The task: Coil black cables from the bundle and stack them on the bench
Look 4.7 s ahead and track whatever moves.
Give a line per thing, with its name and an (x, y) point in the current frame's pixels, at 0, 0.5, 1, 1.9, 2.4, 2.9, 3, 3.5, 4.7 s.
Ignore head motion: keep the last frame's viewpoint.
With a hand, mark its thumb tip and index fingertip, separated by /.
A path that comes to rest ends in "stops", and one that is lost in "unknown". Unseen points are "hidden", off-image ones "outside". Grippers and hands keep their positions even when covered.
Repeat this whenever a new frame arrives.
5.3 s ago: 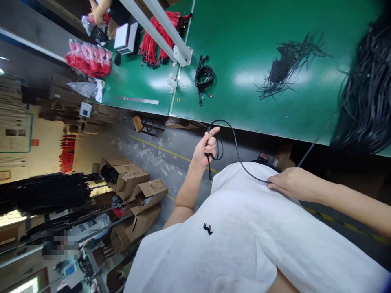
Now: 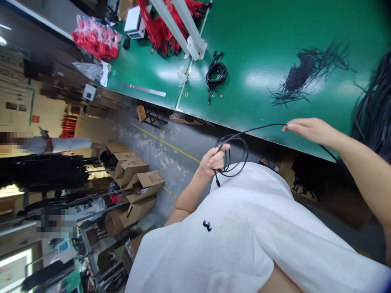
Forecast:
black cable: (233, 153) (216, 148) (239, 155) (250, 163) (221, 154) (245, 160) (241, 160) (246, 162) (222, 166)
left hand: (217, 145)/(225, 148) (218, 137)/(224, 137) (224, 147)/(234, 145) (238, 155)/(245, 165) (214, 146)/(220, 136) (254, 170)/(256, 176) (252, 167)/(251, 172) (249, 173)/(246, 178) (217, 162)/(219, 169)
right hand: (289, 127)/(286, 133) (276, 179)/(267, 181) (281, 129)/(279, 135) (284, 135)/(289, 139) (298, 155)/(296, 154) (261, 164)/(262, 161) (262, 174)/(262, 169) (240, 156)/(235, 155) (223, 153)/(217, 154)

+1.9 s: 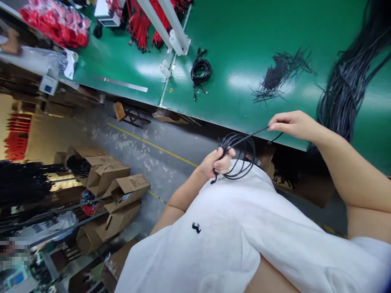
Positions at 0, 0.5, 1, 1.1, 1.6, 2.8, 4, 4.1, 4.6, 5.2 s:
black cable: (236, 155) (209, 149) (232, 152) (228, 152) (233, 153) (211, 159) (212, 156) (217, 160) (242, 159) (244, 152)
left hand: (226, 146)/(233, 156) (201, 139)/(208, 130) (241, 161)/(243, 167) (239, 158)/(238, 164) (237, 161)/(234, 168) (206, 154)/(208, 162) (211, 150)/(207, 160) (216, 152)/(212, 163) (244, 164)/(238, 169) (251, 153)/(237, 160)
right hand: (266, 127)/(269, 131) (277, 147)/(275, 146) (246, 155)/(247, 152) (248, 164)/(248, 160) (227, 148)/(222, 148) (211, 146)/(205, 148) (215, 148)/(218, 141) (219, 151)/(218, 147) (243, 155)/(234, 153) (327, 137)/(322, 141)

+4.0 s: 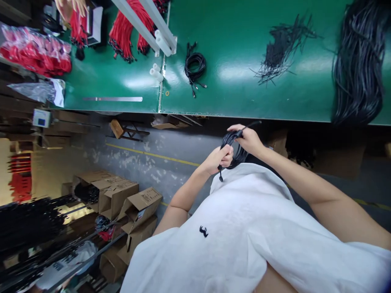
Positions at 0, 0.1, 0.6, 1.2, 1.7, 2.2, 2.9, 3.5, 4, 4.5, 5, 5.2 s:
black cable: (233, 148) (240, 151) (298, 132) (306, 115) (287, 122) (276, 113) (271, 122) (265, 142) (260, 139) (264, 118) (268, 98) (251, 103)
black twist tie: hidden hidden hidden hidden (278, 78) (327, 79) (264, 132) hidden hidden hidden hidden hidden
left hand: (233, 140)/(229, 153) (239, 142)/(235, 155) (276, 147)/(266, 155) (277, 133)/(261, 146) (260, 141)/(261, 153) (264, 124)/(264, 130) (265, 132)/(263, 131) (272, 135)/(267, 142) (272, 133)/(262, 136) (253, 120)/(258, 110) (262, 127)/(264, 123) (255, 120)/(251, 108)
right hand: (232, 139)/(234, 131) (237, 141)/(236, 137) (271, 138)/(258, 138) (351, 101)/(345, 106) (282, 78)/(280, 79) (337, 77)/(329, 79) (265, 134)/(263, 138) (267, 139)/(264, 141) (263, 135)/(264, 134) (254, 108)/(255, 111) (262, 107)/(261, 110) (255, 117)/(257, 118)

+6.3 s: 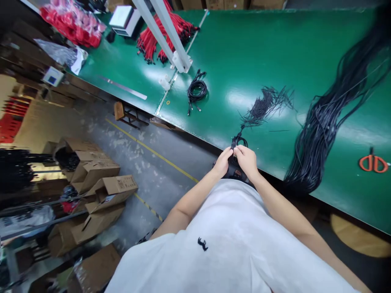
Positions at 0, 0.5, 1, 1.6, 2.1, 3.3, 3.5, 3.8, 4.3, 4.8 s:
black cable: (238, 146) (228, 122) (220, 107) (199, 92) stops
black cable: hidden hidden hidden hidden hidden (233, 211) (281, 199) (214, 177) (231, 184) (244, 175)
orange-handled scissors: (373, 163) (373, 163) (373, 163) (373, 163) (373, 163) (373, 163) (373, 163) (373, 163) (373, 163) outside
black twist tie: (233, 149) (216, 128) hidden hidden hidden hidden hidden hidden hidden hidden
left hand: (234, 149)/(235, 149) (216, 129)/(218, 136) (207, 110)/(211, 112) (187, 96)/(192, 97) (201, 122)/(204, 123) (202, 175)/(203, 177) (193, 181)/(194, 182) (202, 183)/(206, 183) (213, 190)/(213, 191) (236, 191)/(232, 194)
right hand: (236, 148)/(235, 155) (247, 132)/(250, 132) (228, 119)/(230, 119) (230, 160)/(229, 161) (271, 186)/(270, 191) unknown

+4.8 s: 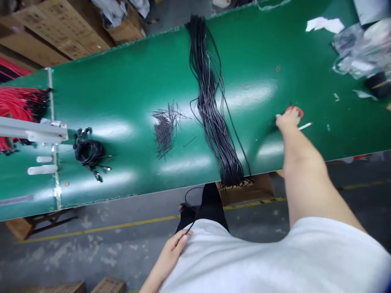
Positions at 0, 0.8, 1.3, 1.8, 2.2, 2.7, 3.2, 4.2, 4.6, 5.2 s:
black cable: (191, 203) (155, 199) (134, 249) (133, 228) (101, 247) (126, 270) (113, 252) (147, 250) (157, 230) (96, 263)
left hand: (188, 234)/(192, 233) (126, 213)/(136, 202) (114, 257)/(114, 272) (105, 249)/(115, 241) (56, 273)/(73, 248) (117, 275)/(134, 277) (51, 281)/(75, 256) (145, 230)/(149, 252) (124, 238)/(136, 237) (89, 259)/(101, 236)
right hand: (275, 115)/(286, 108) (211, 222)/(211, 218) (157, 206)/(164, 202) (193, 188)/(194, 184) (192, 207)/(194, 204) (139, 250)/(155, 239) (193, 185)/(198, 185) (143, 234)/(155, 227) (204, 149)/(213, 146) (187, 266)/(189, 254)

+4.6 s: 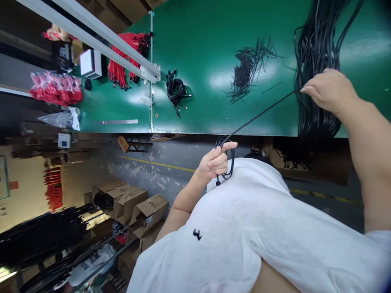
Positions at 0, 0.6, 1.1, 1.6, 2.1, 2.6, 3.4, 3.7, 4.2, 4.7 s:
black cable: (227, 155) (197, 150) (229, 163) (214, 154) (234, 160) (213, 154) (205, 154) (209, 157) (233, 159) (226, 164)
left hand: (212, 145)/(226, 143) (193, 147)/(198, 138) (215, 156)/(226, 161) (192, 143)/(198, 133) (244, 170)/(249, 175) (198, 147)/(209, 142) (188, 150)/(199, 147) (208, 153)/(210, 140) (237, 165)/(244, 170) (230, 169)/(235, 174)
right hand: (299, 89)/(303, 93) (272, 171)/(267, 171) (257, 127)/(257, 131) (282, 133)/(284, 135) (250, 160)/(255, 161) (282, 133)/(283, 137) (290, 130)/(292, 136) (274, 156)/(271, 154) (242, 155)/(240, 147) (226, 157)/(227, 158)

